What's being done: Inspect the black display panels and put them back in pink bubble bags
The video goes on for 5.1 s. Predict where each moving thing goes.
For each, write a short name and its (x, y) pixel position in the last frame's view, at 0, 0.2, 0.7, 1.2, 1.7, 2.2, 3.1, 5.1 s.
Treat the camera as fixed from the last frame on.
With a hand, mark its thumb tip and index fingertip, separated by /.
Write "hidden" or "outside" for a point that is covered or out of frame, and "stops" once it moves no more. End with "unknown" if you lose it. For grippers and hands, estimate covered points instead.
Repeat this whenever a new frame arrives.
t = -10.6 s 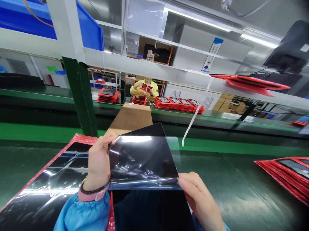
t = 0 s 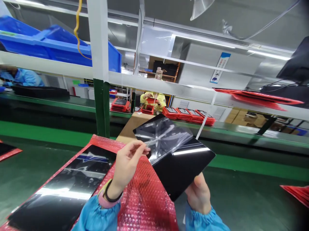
black display panel with clear film: (174, 152) (181, 152) (156, 145) (152, 142) (156, 148) (155, 150) (148, 164) (176, 178)
left hand: (145, 146)/(146, 149) (143, 140)/(141, 145) (123, 146)/(125, 145) (121, 154)/(123, 154) (116, 140)/(118, 137) (115, 139)/(118, 138) (119, 140)/(117, 143) (145, 172)/(144, 160)
right hand: (197, 174)/(188, 161) (204, 178)/(195, 163) (181, 166)/(187, 150) (166, 174)/(187, 151) (174, 190)/(181, 155) (172, 186)/(170, 164) (187, 186)/(184, 202) (192, 182)/(187, 187)

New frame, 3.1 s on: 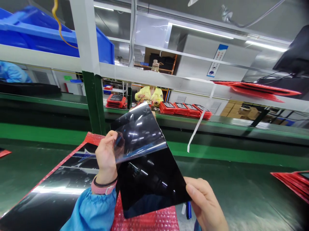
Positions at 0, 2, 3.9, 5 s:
black display panel with clear film: (146, 160) (173, 174) (166, 184) (162, 184)
left hand: (114, 137)/(112, 141) (142, 170)/(140, 158) (142, 150)/(147, 131) (148, 172)/(151, 133)
right hand: (186, 183)/(184, 198) (191, 177)/(186, 183) (194, 161)/(193, 157) unknown

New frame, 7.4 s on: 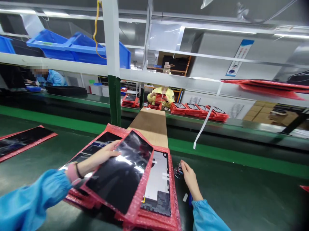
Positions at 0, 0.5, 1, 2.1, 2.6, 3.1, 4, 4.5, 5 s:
black display panel with clear film: (121, 170) (85, 161) (96, 154) (92, 154) stops
black display panel with clear film: (156, 182) (156, 182) (156, 182) (179, 153) (181, 140) (191, 142) (151, 126) (155, 130) (152, 147)
pink bubble bag: (124, 174) (88, 165) (98, 157) (94, 155) stops
left hand: (126, 152)/(127, 142) (91, 141)/(93, 139) (97, 141)/(95, 135) (161, 156)/(175, 154) (178, 178)/(187, 188) (153, 131)/(151, 135) (123, 131)/(125, 133) (122, 122)/(122, 123) unknown
right hand: (182, 160)/(182, 159) (182, 162)/(182, 159) (164, 175)/(171, 183) (223, 156)/(197, 148) (214, 157)/(182, 138) (224, 168)/(198, 143) (167, 151)/(187, 135) (169, 158)/(171, 141) (176, 163)/(176, 175)

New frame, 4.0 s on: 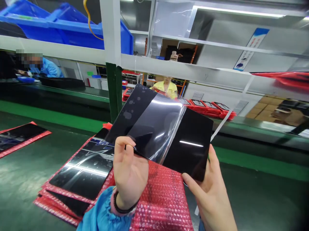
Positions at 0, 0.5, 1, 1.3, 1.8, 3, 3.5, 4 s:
black display panel with clear film: (162, 132) (167, 137) (163, 157) (162, 158) (167, 170) (174, 173) (185, 176) (212, 186)
left hand: (128, 143)/(131, 145) (126, 127)/(125, 128) unknown
right hand: (187, 170)/(209, 145) (193, 183)/(191, 154) (208, 196)/(204, 209) (219, 199)/(205, 212) (191, 183)/(184, 165) unknown

